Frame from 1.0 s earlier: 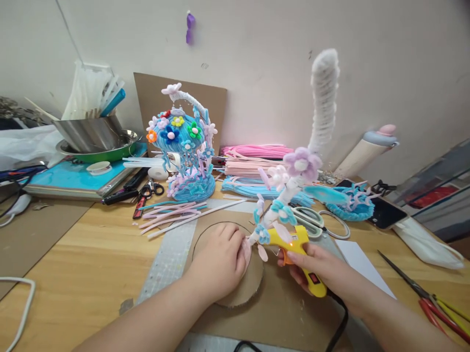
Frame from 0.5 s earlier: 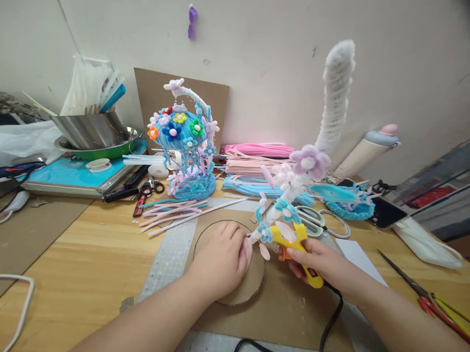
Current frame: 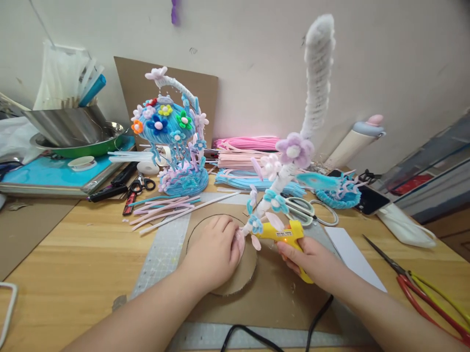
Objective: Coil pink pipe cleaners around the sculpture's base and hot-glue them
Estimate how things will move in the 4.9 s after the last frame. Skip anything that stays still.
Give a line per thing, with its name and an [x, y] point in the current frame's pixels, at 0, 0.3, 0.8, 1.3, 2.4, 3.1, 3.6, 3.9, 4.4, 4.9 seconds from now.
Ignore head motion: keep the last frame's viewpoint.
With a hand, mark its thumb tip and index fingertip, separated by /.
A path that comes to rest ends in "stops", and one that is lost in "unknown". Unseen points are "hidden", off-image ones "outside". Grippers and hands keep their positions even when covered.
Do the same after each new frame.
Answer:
yellow hot glue gun: [291, 236] [294, 242] [296, 256] [295, 265] [327, 251] [331, 250] stops
white pipe-cleaner flower stem sculpture on cardboard base: [289, 166] [292, 164] [293, 166] [292, 164] [283, 166] [275, 166] [276, 164] [277, 162] [278, 162] [281, 164]
right hand: [275, 243]/[284, 256] [279, 250]/[280, 259] [280, 264]/[289, 277] [280, 270]/[279, 278] [323, 253]/[315, 266] [263, 223]/[259, 228] [258, 257]/[254, 261] [254, 257]/[248, 259] [249, 258]/[242, 257] [256, 264]/[239, 257]

